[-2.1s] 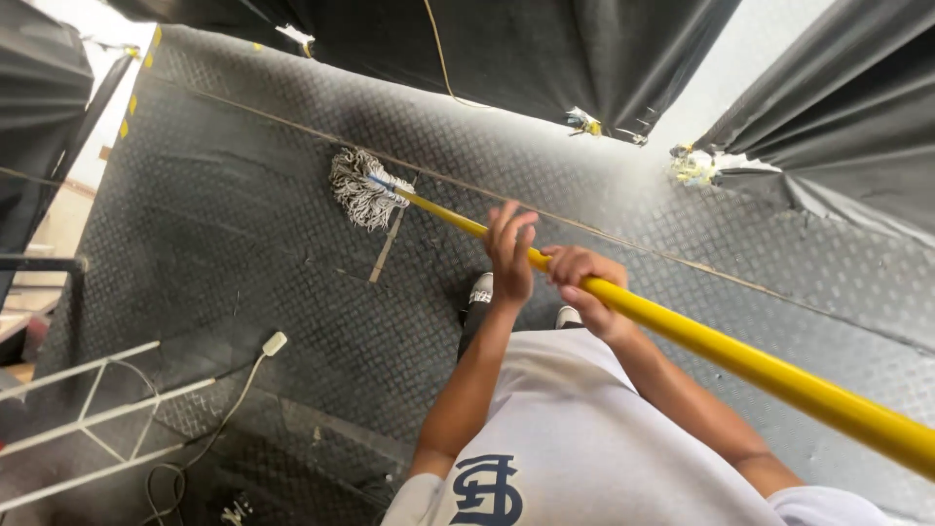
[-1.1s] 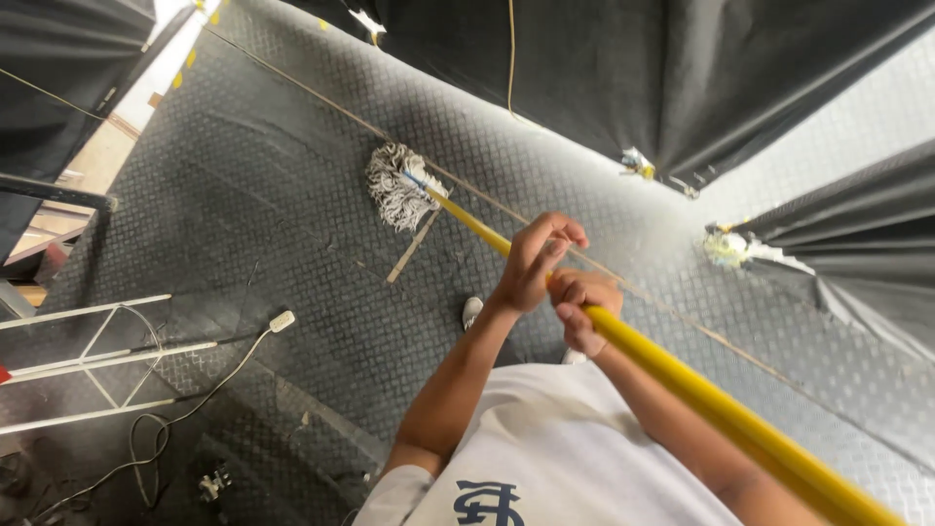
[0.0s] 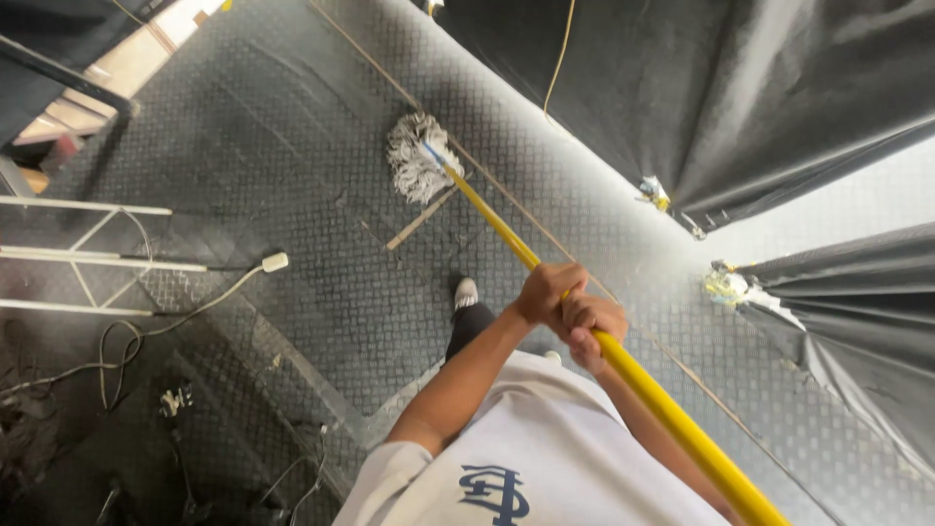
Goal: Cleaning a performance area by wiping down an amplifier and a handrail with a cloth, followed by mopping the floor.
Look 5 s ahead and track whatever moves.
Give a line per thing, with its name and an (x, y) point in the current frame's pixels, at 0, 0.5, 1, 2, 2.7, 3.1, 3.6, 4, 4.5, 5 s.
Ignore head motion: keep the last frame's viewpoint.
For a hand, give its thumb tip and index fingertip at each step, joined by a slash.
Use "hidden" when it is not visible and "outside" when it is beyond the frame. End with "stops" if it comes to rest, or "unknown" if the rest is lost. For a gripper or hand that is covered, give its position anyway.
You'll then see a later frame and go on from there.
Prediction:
string mop with yellow handle: (511, 240) (430, 119) (439, 69) (590, 162) (444, 99) (379, 60) (449, 78) (636, 132) (735, 239) (765, 506)
left hand: (586, 297)/(570, 285) (495, 154)/(476, 158) (494, 108)/(477, 114) (631, 203)/(612, 208) (494, 124)/(492, 135) (430, 91)/(423, 104) (503, 114)/(486, 123) (679, 159)/(658, 174) (761, 248)/(736, 260) (804, 470)/(771, 478)
right hand: (573, 325)/(582, 333) (473, 165)/(483, 176) (468, 125)/(491, 130) (664, 247)/(690, 244) (502, 164)/(515, 158) (417, 129)/(425, 120) (490, 146)/(511, 140) (716, 207)/(735, 201) (861, 327)/(875, 315) outside

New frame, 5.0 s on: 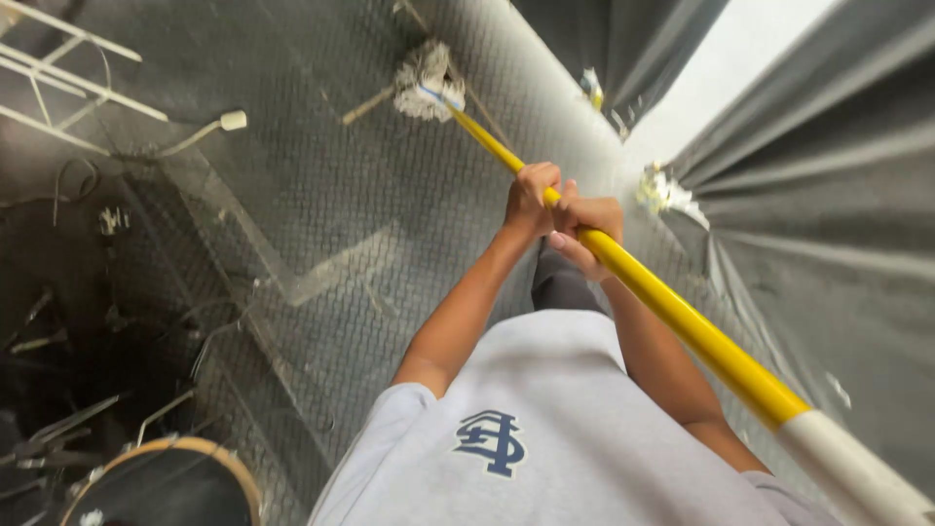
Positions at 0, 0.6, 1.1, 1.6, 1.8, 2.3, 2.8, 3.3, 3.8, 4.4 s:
string mop with yellow handle: (505, 156) (510, 348) outside outside outside outside outside outside outside outside
left hand: (572, 177)/(546, 187) (590, 370)/(564, 367) outside outside outside outside outside outside outside outside
right hand: (552, 231)/(579, 234) (564, 515)/(593, 485) outside outside outside outside outside outside outside outside

